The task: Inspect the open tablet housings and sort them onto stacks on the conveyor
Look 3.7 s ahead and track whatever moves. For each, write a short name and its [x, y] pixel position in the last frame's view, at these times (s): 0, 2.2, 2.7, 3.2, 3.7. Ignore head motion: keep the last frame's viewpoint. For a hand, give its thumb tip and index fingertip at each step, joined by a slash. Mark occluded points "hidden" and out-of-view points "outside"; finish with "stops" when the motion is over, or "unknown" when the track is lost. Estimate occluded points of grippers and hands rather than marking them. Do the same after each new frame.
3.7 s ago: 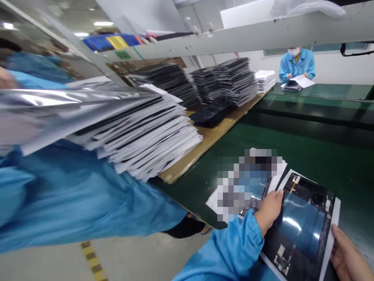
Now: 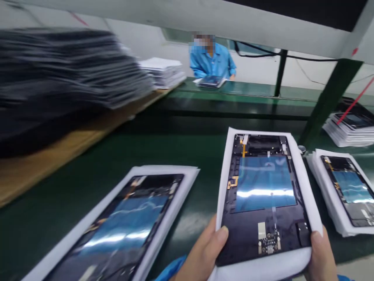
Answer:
black tablet housing with white foam sheet: [264, 195] [130, 217] [115, 235] [77, 233] [77, 233]
right hand: [309, 231]/[297, 217] [245, 211]/[254, 206] unknown

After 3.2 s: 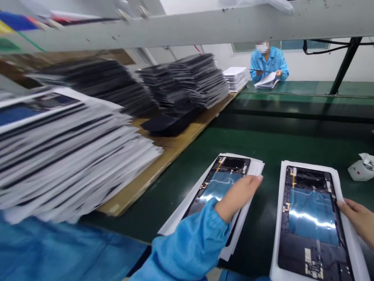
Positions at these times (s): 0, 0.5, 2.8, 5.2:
black tablet housing with white foam sheet: [312, 221] [314, 225] [232, 200] [211, 194]
black tablet housing with white foam sheet: hidden hidden [317, 226] [238, 209]
left hand: [262, 176]/[259, 188] [285, 193]/[283, 205] [233, 173]/[232, 174] unknown

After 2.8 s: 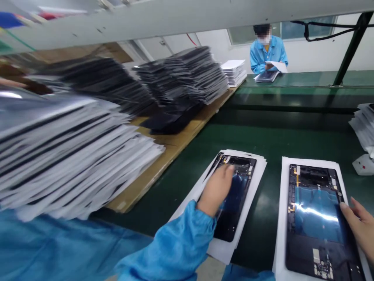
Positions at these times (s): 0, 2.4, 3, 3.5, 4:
black tablet housing with white foam sheet: [233, 195] [211, 190] hidden hidden hidden
black tablet housing with white foam sheet: [318, 220] [239, 204] [225, 197] [221, 192] [221, 192]
black tablet housing with white foam sheet: hidden hidden [311, 219] [311, 219] [313, 211]

